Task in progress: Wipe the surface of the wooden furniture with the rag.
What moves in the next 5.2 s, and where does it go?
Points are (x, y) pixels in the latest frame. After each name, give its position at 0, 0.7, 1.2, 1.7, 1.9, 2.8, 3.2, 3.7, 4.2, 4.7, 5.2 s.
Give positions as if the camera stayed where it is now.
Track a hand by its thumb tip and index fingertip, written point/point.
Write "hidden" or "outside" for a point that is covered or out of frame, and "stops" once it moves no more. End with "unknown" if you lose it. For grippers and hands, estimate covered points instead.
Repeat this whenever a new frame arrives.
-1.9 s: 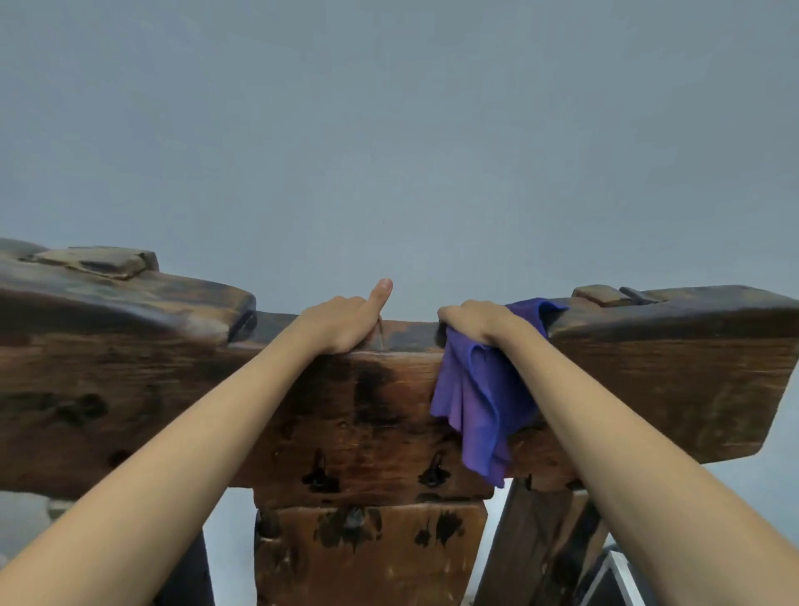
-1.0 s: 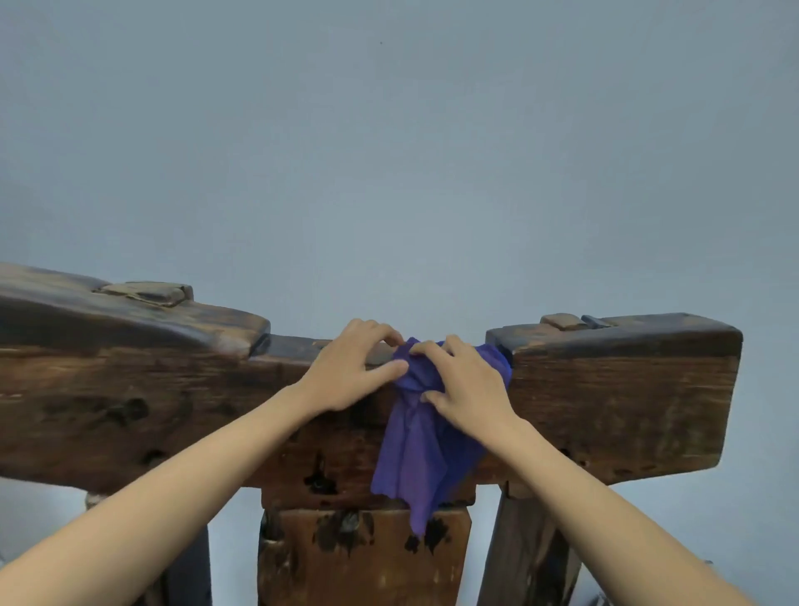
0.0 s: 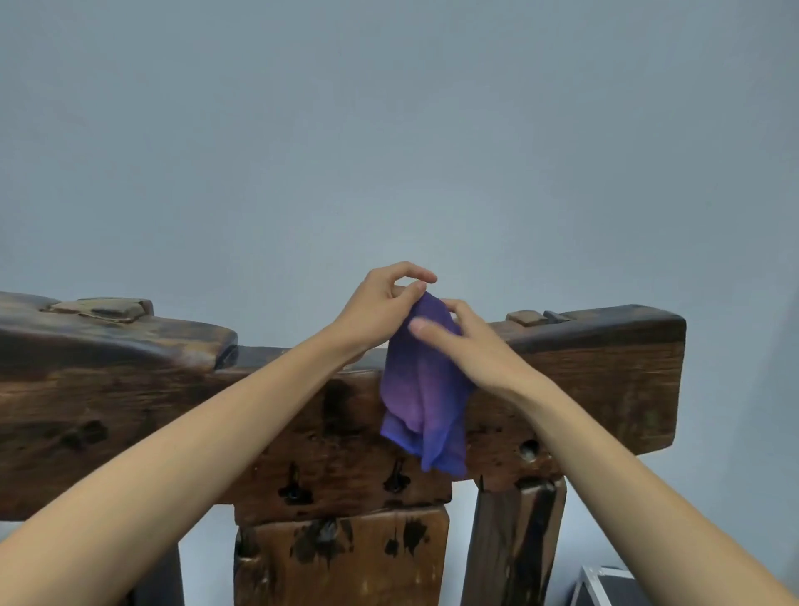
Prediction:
purple rag: (424, 381) (413, 360) (440, 355) (424, 353) (293, 353) (285, 372) (288, 370) (302, 372) (185, 316) outside outside
left hand: (420, 283)/(436, 284) (279, 324)/(276, 331) (267, 295)/(249, 340) (210, 312)/(182, 334) (193, 304)/(174, 329) (193, 293)/(178, 325) (118, 276)/(115, 300) outside outside outside outside
right hand: (415, 325)/(426, 310) (302, 347)/(309, 339) (374, 334)/(382, 350) (368, 347)/(370, 357) (257, 346)/(261, 364) (249, 346)/(235, 341) (257, 381)/(238, 361) (263, 327)/(262, 333) (161, 295)/(155, 308) outside outside

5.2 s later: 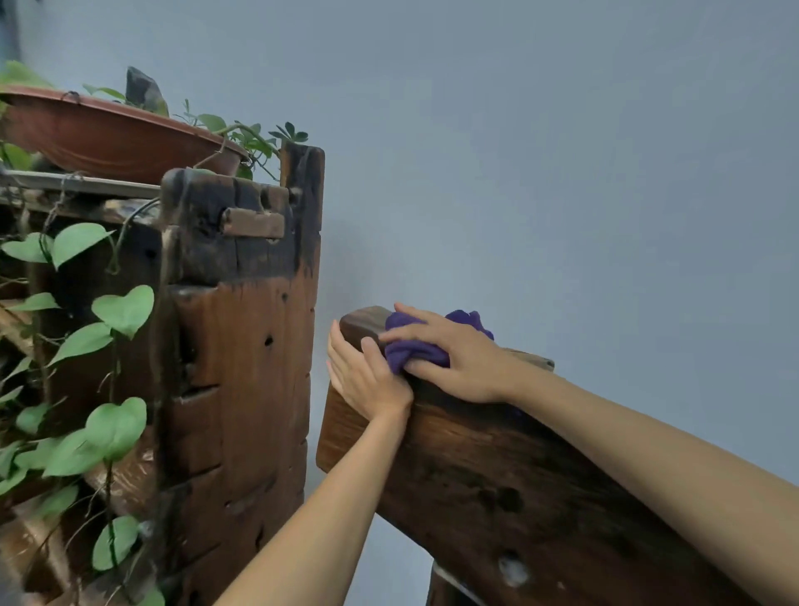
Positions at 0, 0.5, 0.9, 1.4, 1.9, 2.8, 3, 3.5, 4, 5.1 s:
purple rag: (427, 341) (619, 460) outside outside hidden outside outside outside outside outside
left hand: (359, 341)/(338, 324) (485, 369)/(467, 344) outside outside outside outside outside outside outside outside
right hand: (408, 363)/(379, 338) (616, 510)/(569, 490) outside outside unknown

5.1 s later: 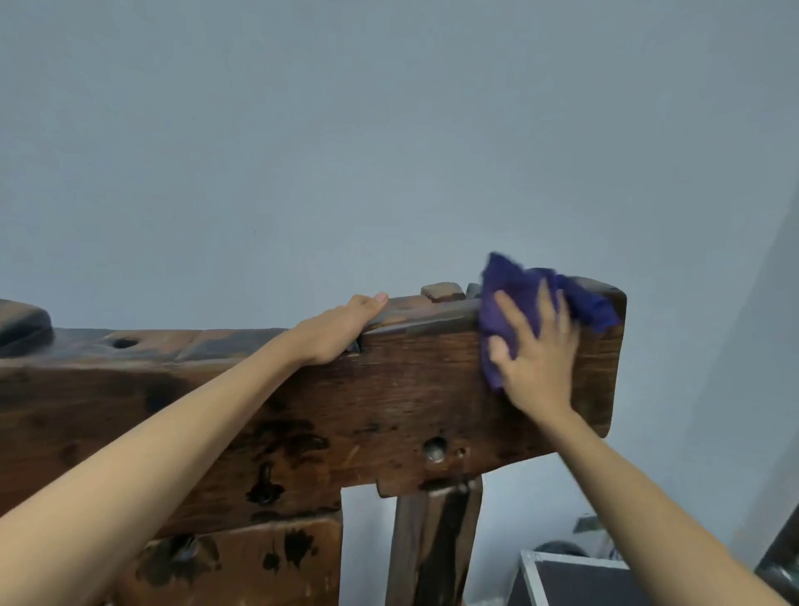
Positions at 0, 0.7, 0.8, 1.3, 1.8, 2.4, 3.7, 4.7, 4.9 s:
purple rag: (531, 312) (386, 395) (364, 398) outside outside outside (582, 430) outside outside
left hand: (383, 291)/(377, 309) (320, 336)/(319, 322) (248, 354)/(253, 330) outside outside outside (428, 466)/(449, 391) outside outside
right hand: (499, 335)/(501, 295) (327, 419)/(348, 375) (294, 409)/(322, 368) outside outside outside (563, 419)/(591, 420) outside outside

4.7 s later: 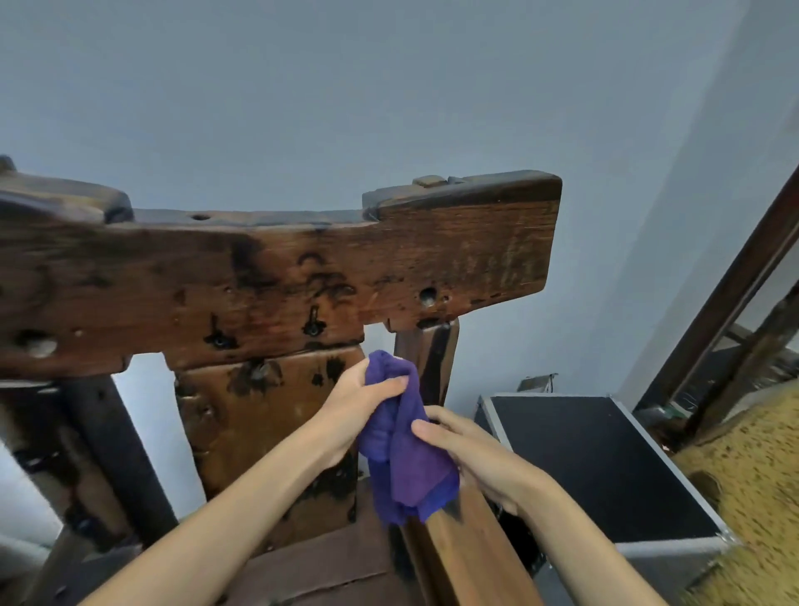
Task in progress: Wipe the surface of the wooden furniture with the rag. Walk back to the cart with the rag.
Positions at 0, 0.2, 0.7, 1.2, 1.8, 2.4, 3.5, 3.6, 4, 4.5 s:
purple rag: (404, 440) (385, 471) outside outside outside outside outside outside outside outside
left hand: (407, 380)/(406, 373) (414, 432)/(416, 422) (442, 531)/(468, 546) outside/(671, 573) outside outside outside outside outside outside
right hand: (405, 422)/(398, 418) (394, 478)/(391, 475) (573, 554)/(537, 568) outside outside outside outside outside outside outside

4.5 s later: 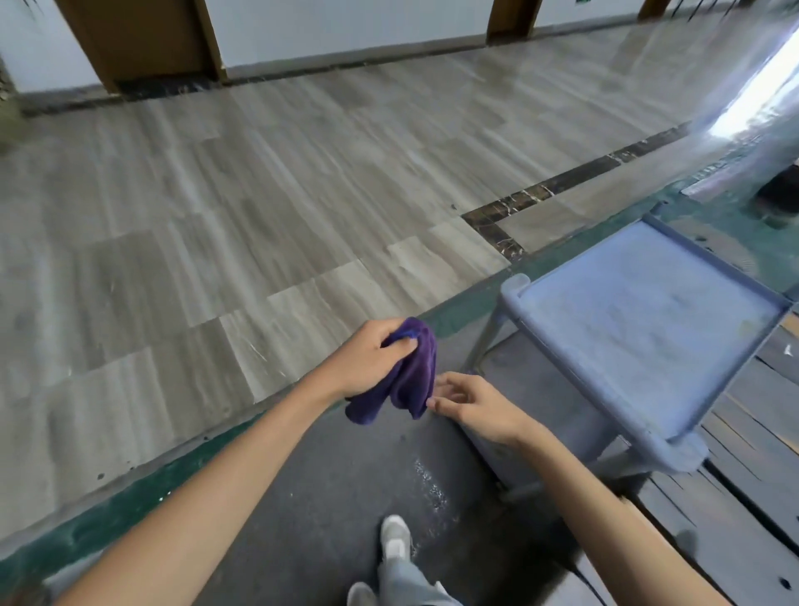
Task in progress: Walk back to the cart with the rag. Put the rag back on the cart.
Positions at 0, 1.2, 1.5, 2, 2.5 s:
purple rag: (399, 372) (527, 174) (628, 173) (676, 287) (582, 410)
left hand: (412, 338)/(422, 348) (521, 156)/(525, 156) (626, 145)/(621, 137) (661, 252)/(644, 251) (525, 395)/(529, 413)
right hand: (431, 406)/(426, 399) (587, 195)/(588, 187) (724, 201)/(728, 190) (745, 347)/(766, 340) (558, 460)/(563, 486)

